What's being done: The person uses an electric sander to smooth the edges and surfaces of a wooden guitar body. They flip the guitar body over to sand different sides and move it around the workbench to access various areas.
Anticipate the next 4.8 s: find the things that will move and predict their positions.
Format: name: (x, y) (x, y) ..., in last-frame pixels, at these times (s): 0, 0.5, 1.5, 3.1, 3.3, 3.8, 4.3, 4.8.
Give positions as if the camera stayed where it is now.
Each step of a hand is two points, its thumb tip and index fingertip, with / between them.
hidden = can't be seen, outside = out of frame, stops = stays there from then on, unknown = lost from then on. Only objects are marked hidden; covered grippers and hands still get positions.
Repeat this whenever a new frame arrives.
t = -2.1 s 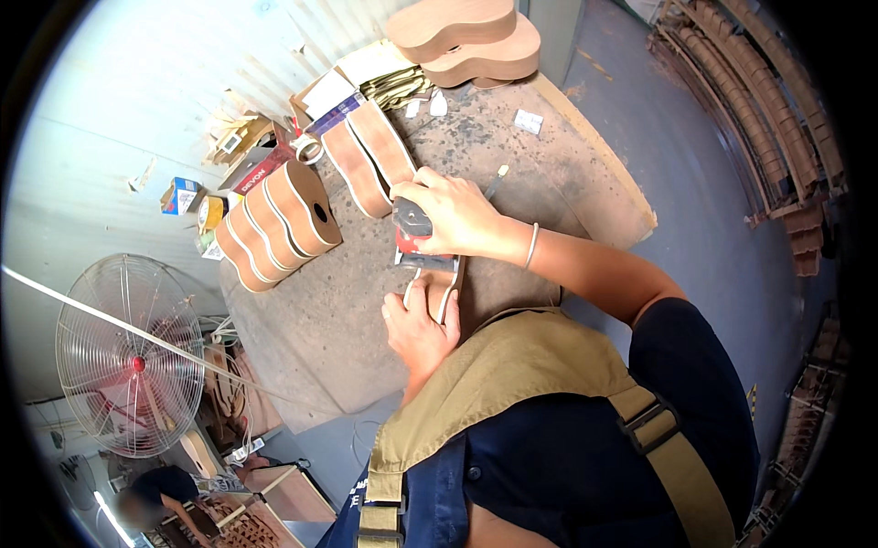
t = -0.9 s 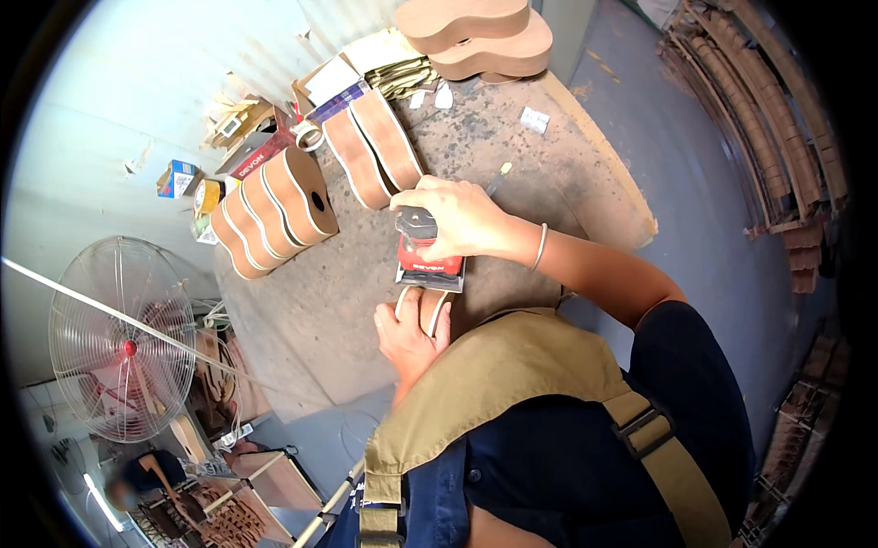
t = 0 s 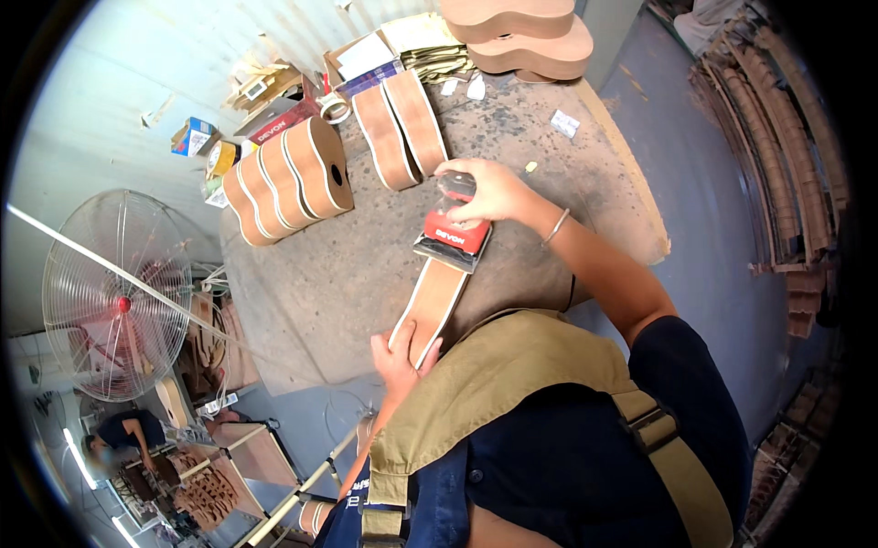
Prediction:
red and black electric sander: (454, 226) (460, 234) (563, 266) (487, 252) (483, 251) (482, 249) (473, 254) (474, 248)
wooden guitar body with white trim: (431, 301) (427, 308) (442, 286) (482, 293) (479, 294) stops
left hand: (439, 343)/(410, 324) (426, 361)/(395, 339) (427, 267)/(386, 219) (495, 311)/(461, 276) (493, 311)/(459, 276) (493, 312)/(457, 276) (497, 314)/(446, 280) (502, 315)/(450, 278)
right hand: (449, 218)/(440, 178) (460, 224)/(452, 194) (568, 265)/(577, 227) (499, 267)/(476, 221) (493, 263)/(474, 219) (488, 267)/(472, 221) (474, 267)/(465, 225) (481, 260)/(463, 218)

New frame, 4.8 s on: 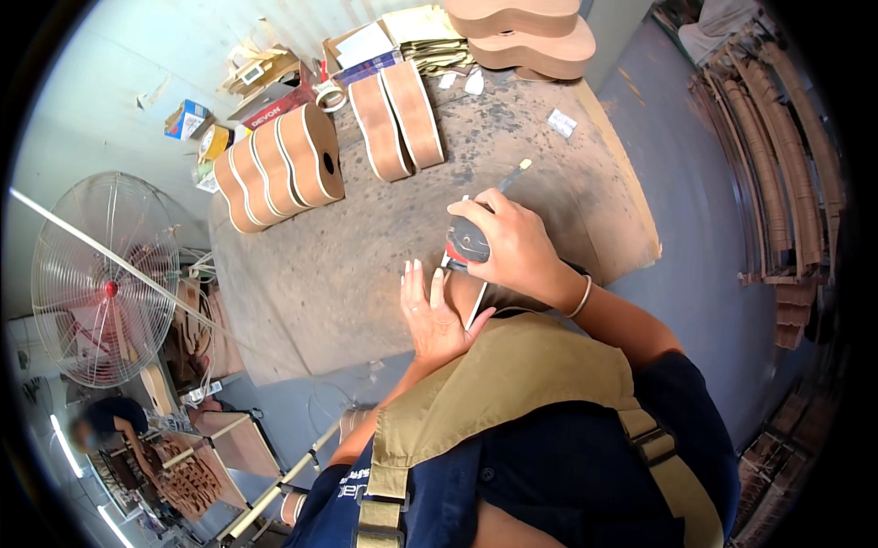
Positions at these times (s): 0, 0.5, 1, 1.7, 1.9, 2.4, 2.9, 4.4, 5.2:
red and black electric sander: (465, 241) (476, 225) (470, 239) (490, 205) (463, 235) (493, 213) (469, 223) (476, 225) (495, 230)
wooden guitar body with white trim: (464, 290) (469, 280) (461, 292) (466, 274) (457, 293) (467, 273) (465, 279) (458, 291) (458, 287)
left hand: (490, 310)/(439, 271) (490, 307)/(439, 269) (460, 296)/(439, 287) (446, 299)/(433, 294) (447, 301)/(432, 295) (451, 300)/(432, 295) (455, 294)/(437, 289) (445, 298)/(434, 293) (445, 302)/(434, 294)
right hand: (472, 254)/(455, 211) (483, 247)/(457, 201) (472, 242)/(455, 197) (491, 195)/(475, 163) (465, 242)/(446, 196) (497, 193)/(480, 175) (482, 243)/(452, 192) (478, 234)/(458, 185) (502, 262)/(477, 209)

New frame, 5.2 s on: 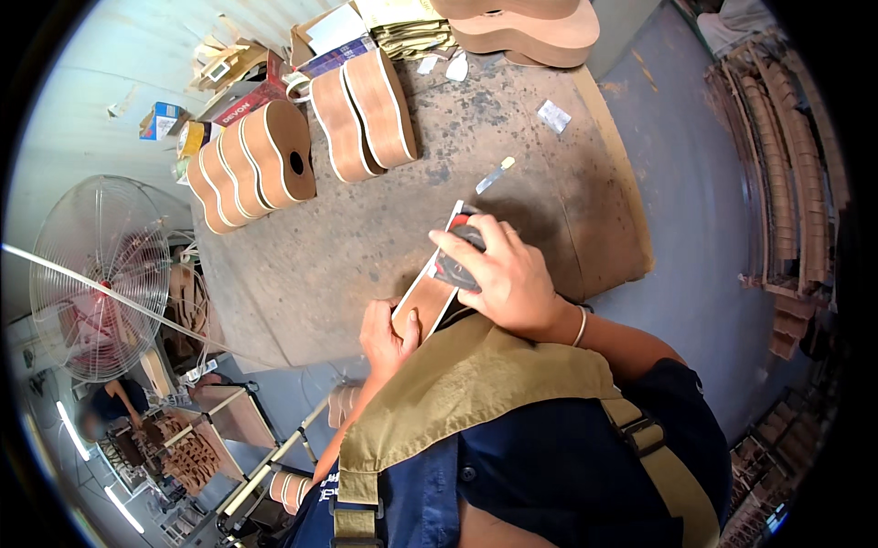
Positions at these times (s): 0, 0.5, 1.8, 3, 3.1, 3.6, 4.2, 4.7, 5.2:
red and black electric sander: (457, 255) (452, 251) (454, 306) (469, 295) (470, 292) (506, 294) (526, 313) (535, 303) (517, 299)
wooden guitar body with white trim: (427, 297) (422, 306) (412, 315) (343, 334) (328, 319) (283, 228) (303, 137) (305, 144) (305, 144)
wooden guitar body with white trim: (342, 127) (342, 127) (342, 127) (342, 127) (342, 127) (342, 127) (342, 127) (345, 119) (382, 244)
left hand: (411, 313)/(401, 304) (408, 315)/(398, 306) (436, 323)/(426, 279) (349, 354)/(322, 318) (336, 337)/(303, 309) (296, 245)/(252, 249) (338, 154)/(299, 156) (383, 151)/(335, 134) (360, 278)/(360, 273)
right hand: (465, 286)/(436, 235) (458, 255)/(436, 199) (478, 316)/(435, 271) (484, 303)/(466, 265) (484, 303)/(467, 263) (516, 307)/(511, 267) (532, 325)/(540, 287) (543, 319)/(548, 281) (527, 304)/(520, 268)

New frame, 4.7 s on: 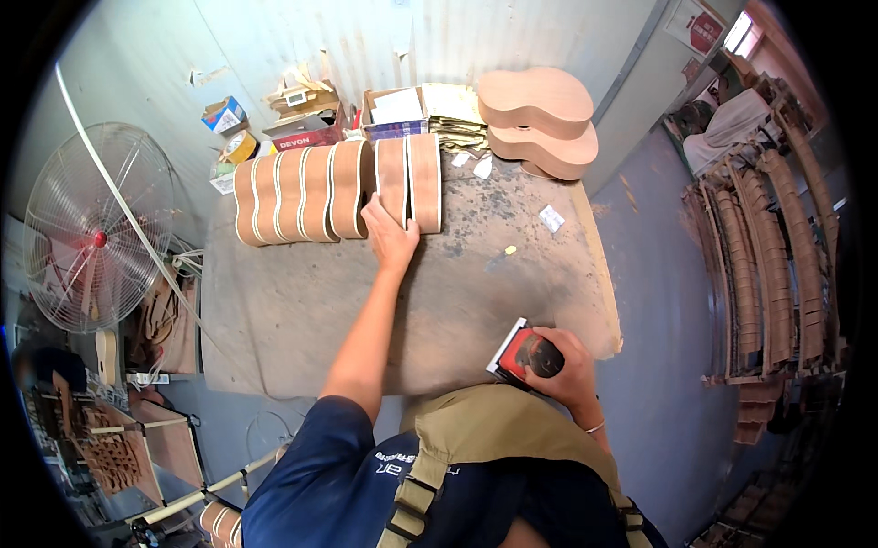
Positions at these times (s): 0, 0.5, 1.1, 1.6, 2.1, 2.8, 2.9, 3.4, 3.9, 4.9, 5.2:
red and black electric sander: (525, 353) (510, 351) (435, 282) (409, 283) (446, 299) (474, 315) (470, 342) (478, 330) (431, 290) (388, 325) (383, 331)
wooden guitar body with white trim: (392, 181) (398, 292) (451, 333) (448, 334) (454, 335) (444, 333) (446, 334) (442, 329) (440, 332) (451, 321) (452, 320)
left hand: (409, 220)/(375, 192) (365, 322)/(363, 321) (426, 360)/(430, 366) (426, 359)/(428, 368) (430, 362)/(428, 370) (421, 367)/(422, 371) (421, 368)/(422, 371) (416, 365)/(417, 370) (420, 363)/(421, 369) (431, 376)/(434, 363) (428, 373)/(433, 361)
right hand: (530, 369)/(538, 333) (517, 357)/(516, 322) (429, 269)/(436, 238) (407, 277)/(404, 244) (448, 297)/(443, 269) (477, 318)/(482, 293) (473, 343)/(477, 320) (479, 337)/(481, 314) (432, 281)/(425, 253) (395, 323)/(384, 299) (390, 335)/(380, 307)

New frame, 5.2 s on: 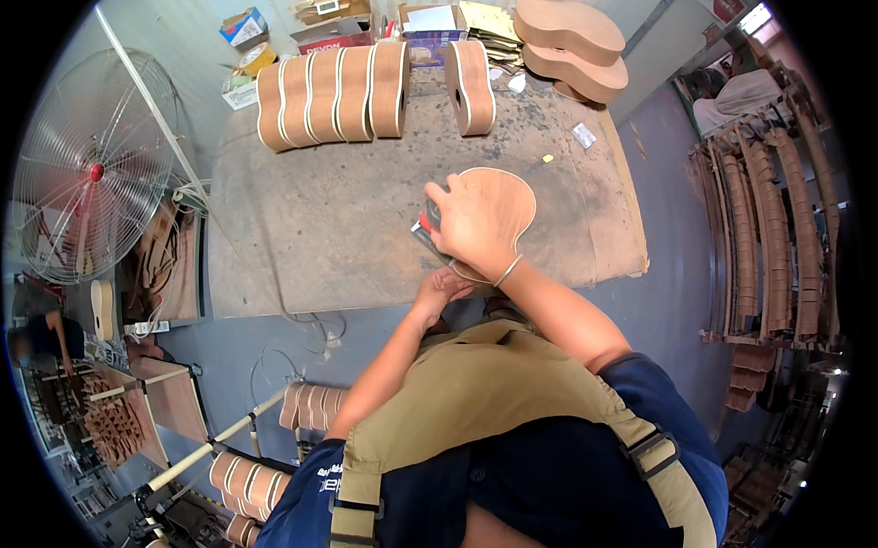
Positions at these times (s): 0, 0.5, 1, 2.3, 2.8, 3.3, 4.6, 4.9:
red and black electric sander: (429, 223) (446, 209) (453, 193) (479, 287) (509, 251) (507, 269) (457, 182) (431, 171)
wooden guitar body with white trim: (494, 222) (492, 231) (486, 238) (483, 226) (478, 220) (474, 222) (461, 231) (460, 226)
left hand: (462, 282)/(467, 270) (461, 284)/(468, 269) (458, 284)/(464, 269) (449, 287)/(458, 272) (444, 254)/(456, 272) (452, 261)/(455, 274) stops
right hand: (436, 229)/(429, 197) (445, 204)/(451, 177) (456, 188)/(461, 157) (479, 309)/(480, 280) (510, 259)/(520, 234) (509, 275)/(520, 251) (460, 169)/(461, 141) (430, 161)/(431, 135)

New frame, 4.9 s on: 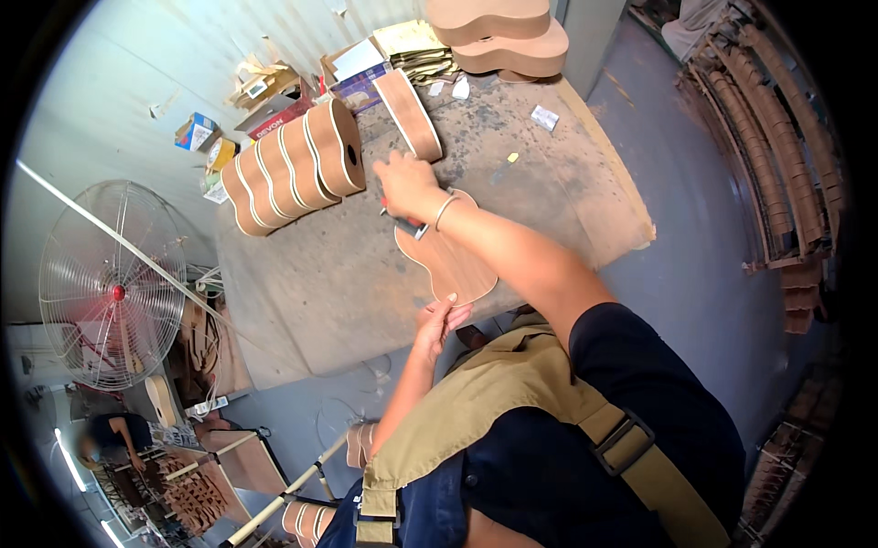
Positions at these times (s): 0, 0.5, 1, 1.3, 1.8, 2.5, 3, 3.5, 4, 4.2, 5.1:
red and black electric sander: (397, 215) (373, 247) (401, 203) (436, 193) (516, 307) (534, 256) (449, 221) (459, 216) (508, 195) (512, 202) (516, 261)
wooden guitar body with white trim: (449, 253) (448, 243) (450, 250) (450, 249) (453, 243) (482, 259) (488, 264) (491, 261) (488, 262) (487, 263) (476, 258)
right hand: (393, 206)/(384, 182) (368, 235)/(355, 216) (393, 195)/(383, 169) (430, 184)/(422, 157) (521, 313)/(522, 287) (539, 260)/(545, 226) (447, 221)/(441, 194) (460, 210)/(443, 184) (508, 198)/(501, 168) (515, 202)/(508, 171) (519, 275)/(516, 248)

